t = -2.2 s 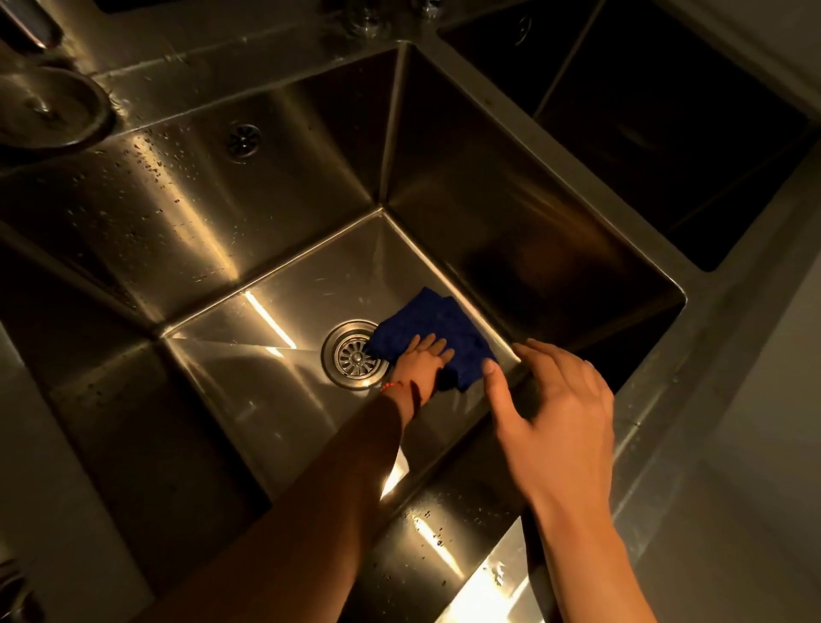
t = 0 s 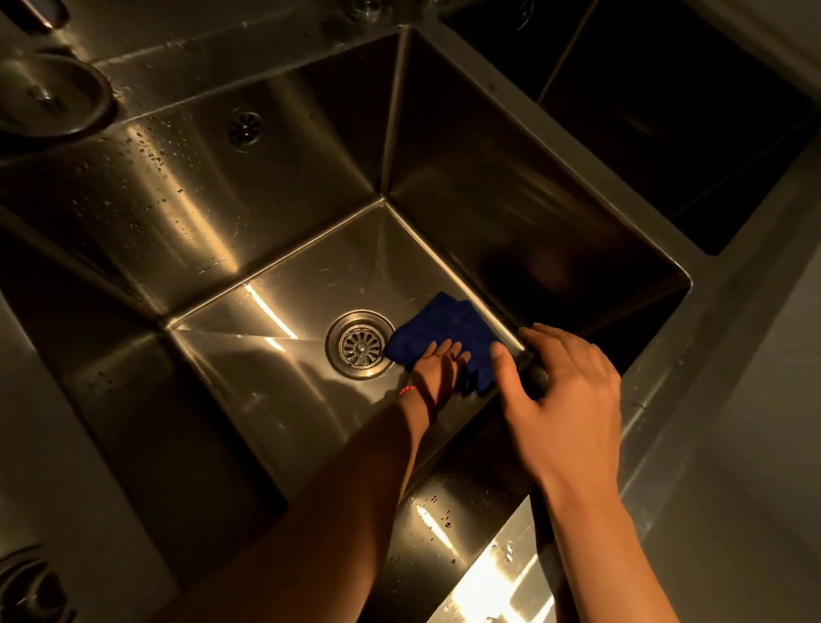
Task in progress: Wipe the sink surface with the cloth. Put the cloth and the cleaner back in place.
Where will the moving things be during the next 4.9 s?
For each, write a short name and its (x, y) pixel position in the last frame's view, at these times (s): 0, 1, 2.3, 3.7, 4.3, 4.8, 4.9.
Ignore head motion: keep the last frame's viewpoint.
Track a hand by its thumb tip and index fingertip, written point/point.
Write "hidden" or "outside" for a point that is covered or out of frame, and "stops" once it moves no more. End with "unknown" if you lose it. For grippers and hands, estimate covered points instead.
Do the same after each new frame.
blue cloth: (445, 338) (419, 364) (378, 376) (372, 361) (402, 326) (409, 310) (407, 312)
left hand: (464, 364)/(470, 339) (419, 391)/(427, 354) (394, 396)/(379, 364) (372, 357)/(382, 328) (391, 359)/(431, 306) (382, 393)/(441, 320) (381, 399)/(444, 321)
right hand: (495, 341)/(513, 330) (512, 340)/(516, 328) (511, 343)/(520, 331) (505, 349)/(512, 331) (462, 378)/(491, 315) (447, 370)/(474, 276) (455, 377)/(475, 282)

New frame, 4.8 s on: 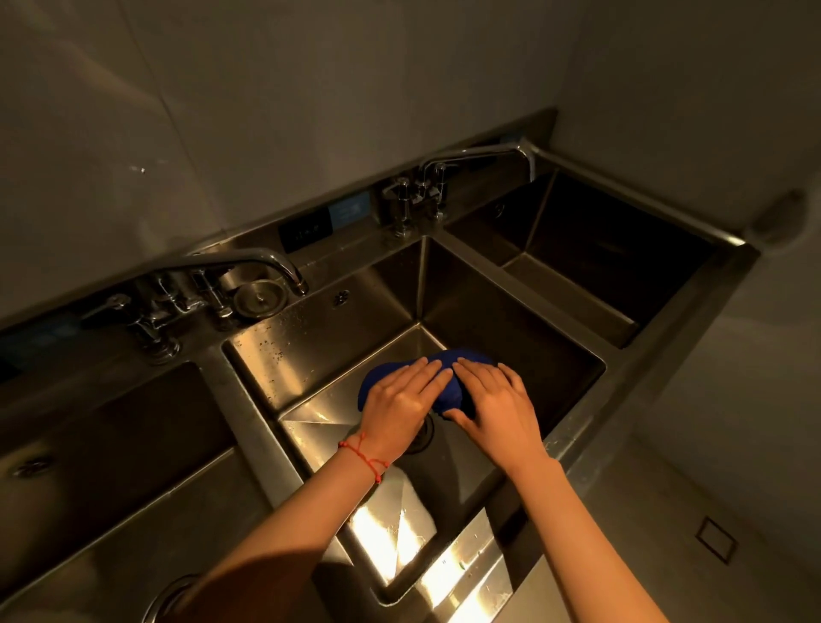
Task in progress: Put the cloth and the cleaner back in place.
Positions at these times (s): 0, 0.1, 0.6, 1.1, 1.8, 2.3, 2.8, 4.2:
blue cloth: (427, 383) (425, 383) (457, 381) (514, 360) (530, 278) (520, 260) (560, 261) (539, 244)
left hand: (417, 425)/(441, 386) (416, 426)/(441, 385) (417, 428)/(440, 370) (503, 404)/(493, 323) (496, 333)/(505, 285) (524, 272)/(526, 258) (563, 274)/(569, 253) (530, 280)/(534, 241)
right hand: (447, 411)/(456, 366) (450, 413)/(454, 368) (472, 413)/(474, 376) (527, 377)/(526, 354) (547, 286)/(535, 275) (539, 295)/(546, 243) (583, 284)/(584, 244) (579, 259)/(575, 228)

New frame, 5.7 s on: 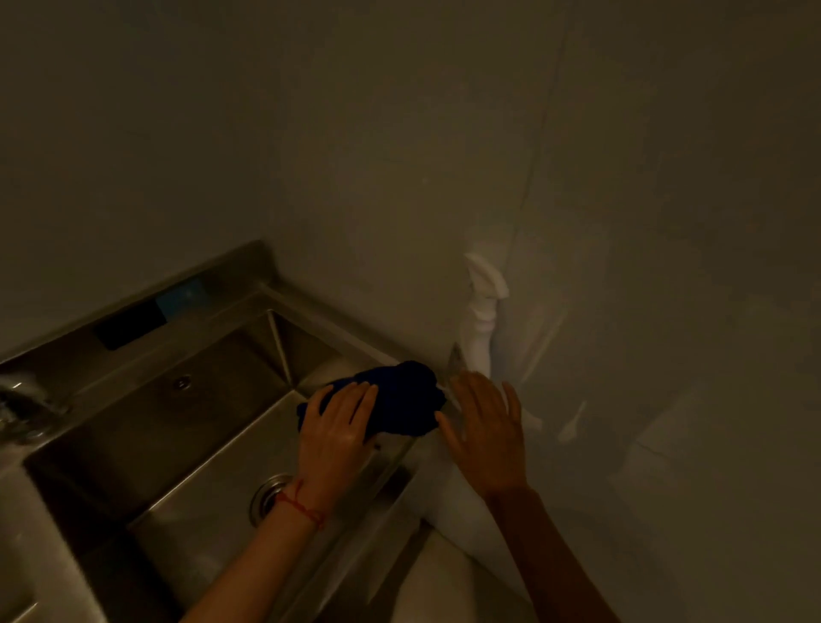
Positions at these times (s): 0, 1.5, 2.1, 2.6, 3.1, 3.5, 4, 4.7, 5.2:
blue cloth: (378, 401) (396, 378) (390, 384) (386, 395) (380, 395) (376, 394) (361, 390) (308, 394) (239, 448)
white spray bottle: (477, 328) (471, 341) (458, 346) (449, 360) (428, 367) (418, 361) (403, 353) (343, 345) (267, 375)
left hand: (365, 437)/(366, 396) (390, 392)/(383, 373) (383, 401)/(377, 378) (376, 421)/(373, 388) (365, 432)/(370, 390) (362, 426)/(365, 386) (356, 407)/(348, 384) (305, 416)/(298, 384) (235, 482)/(216, 445)
right hand: (440, 400)/(454, 384) (458, 375)/(488, 361) (450, 395)/(479, 378) (445, 406)/(473, 389) (440, 413)/(468, 384) (443, 411)/(465, 380) (435, 405)/(453, 369) (385, 374)/(402, 354) (323, 406)/(339, 369)

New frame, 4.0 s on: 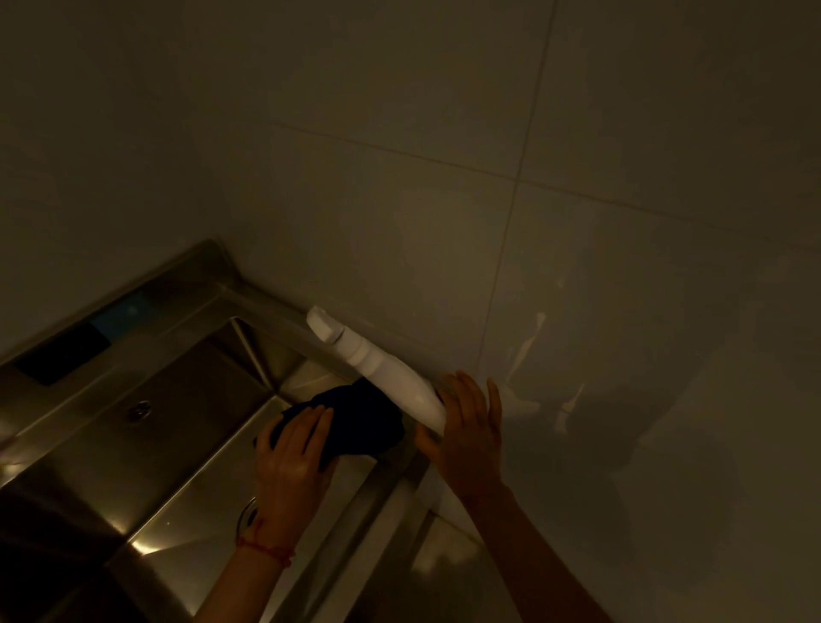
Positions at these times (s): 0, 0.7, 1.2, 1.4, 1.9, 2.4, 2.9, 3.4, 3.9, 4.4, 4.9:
blue cloth: (337, 423) (270, 441) (187, 521) (145, 583) outside outside hidden hidden hidden hidden hidden
white spray bottle: (384, 372) (305, 377) (207, 436) (160, 487) outside outside hidden hidden hidden hidden hidden
left hand: (332, 443)/(321, 417) (269, 468)/(257, 430) (188, 563)/(155, 526) outside/(104, 608) outside outside unknown
right hand: (425, 431)/(443, 388) (361, 410)/(381, 382) (287, 461)/(301, 416) (255, 505)/(267, 451) outside/(138, 576) outside outside unknown

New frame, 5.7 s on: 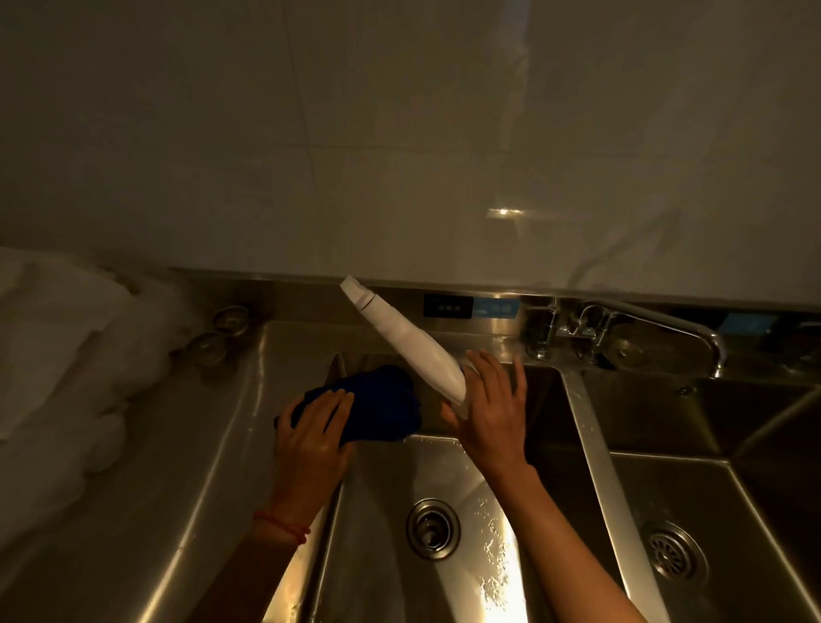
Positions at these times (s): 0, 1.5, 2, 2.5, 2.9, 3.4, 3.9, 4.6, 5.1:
blue cloth: (358, 407) (402, 340) (409, 333) (420, 331) (429, 339) (428, 335) (432, 333) (415, 335) (413, 338)
white spray bottle: (412, 343) (441, 292) (445, 293) (481, 291) (498, 288) stops
left hand: (344, 451)/(343, 403) (402, 344)/(387, 335) (408, 342)/(396, 327) (421, 342)/(407, 330) (425, 350)/(413, 335) (426, 345)/(416, 329) (431, 337)/(422, 321) (408, 361)/(410, 331) (400, 365)/(413, 338)
right hand: (448, 399)/(470, 364) (457, 331)/(473, 310) (459, 329)/(475, 310) (486, 319)/(500, 310) (500, 327)/(518, 304) (499, 340)/(521, 308) (503, 338)/(525, 302) (440, 360)/(444, 322) (442, 368)/(439, 337)

